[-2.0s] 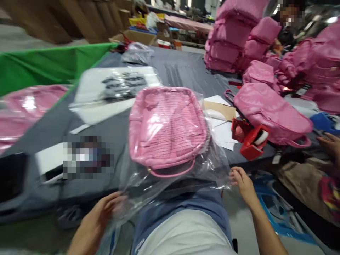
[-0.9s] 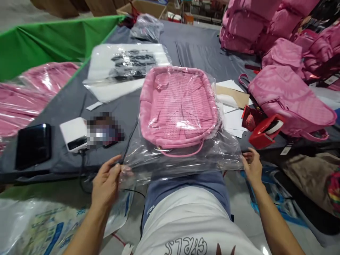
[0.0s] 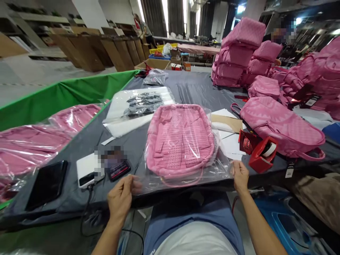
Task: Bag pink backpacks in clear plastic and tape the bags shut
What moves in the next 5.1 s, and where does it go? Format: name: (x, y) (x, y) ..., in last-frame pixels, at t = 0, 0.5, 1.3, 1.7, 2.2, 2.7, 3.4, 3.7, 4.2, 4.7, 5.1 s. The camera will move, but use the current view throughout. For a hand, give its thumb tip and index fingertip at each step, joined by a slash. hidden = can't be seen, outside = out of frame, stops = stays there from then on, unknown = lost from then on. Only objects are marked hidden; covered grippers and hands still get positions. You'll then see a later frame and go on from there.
left hand: (132, 175)/(134, 176) (179, 181)/(174, 178) (178, 166)/(173, 173) (177, 167)/(172, 174) unknown
right hand: (236, 159)/(232, 163) (240, 159)/(235, 162) (236, 152)/(236, 158) (281, 170)/(283, 174) (268, 156)/(266, 161) (253, 163)/(258, 172) (198, 172)/(200, 171) (199, 160)/(202, 157) (202, 159)/(206, 162) (204, 156)/(204, 156) (199, 154)/(205, 150)

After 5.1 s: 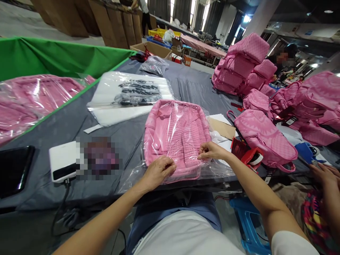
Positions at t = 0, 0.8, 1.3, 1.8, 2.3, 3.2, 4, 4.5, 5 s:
left hand: (176, 166)/(170, 173) (175, 167)/(172, 169) (155, 166)/(154, 167) unknown
right hand: (196, 158)/(202, 154) (194, 167)/(194, 154) (209, 157)/(204, 151) (263, 170)/(260, 173) (256, 167)/(255, 170) (265, 185)/(260, 191) (165, 163)/(167, 154) (163, 187)/(155, 174) (155, 188)/(157, 175)

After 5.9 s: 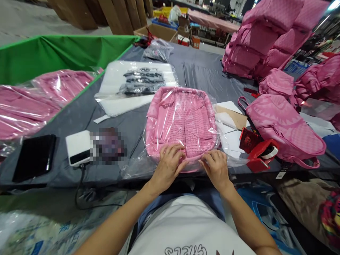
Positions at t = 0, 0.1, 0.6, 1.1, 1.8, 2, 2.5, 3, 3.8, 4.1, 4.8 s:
left hand: (187, 160)/(186, 159) (188, 159)/(187, 159) (187, 158)/(186, 161) (187, 155)/(185, 160) (187, 155)/(186, 157) (190, 157)/(188, 158) (192, 158)/(190, 158) (191, 153)/(187, 159) (188, 151)/(185, 155) stops
right hand: (201, 157)/(203, 160) (201, 158)/(203, 162) (202, 157)/(202, 162) (202, 156)/(202, 162) (255, 156)/(258, 154) (283, 163)/(282, 164) (269, 160)/(264, 164) (262, 168)/(262, 176) (194, 163)/(195, 161) (194, 159)/(193, 156) (203, 134)/(204, 132)

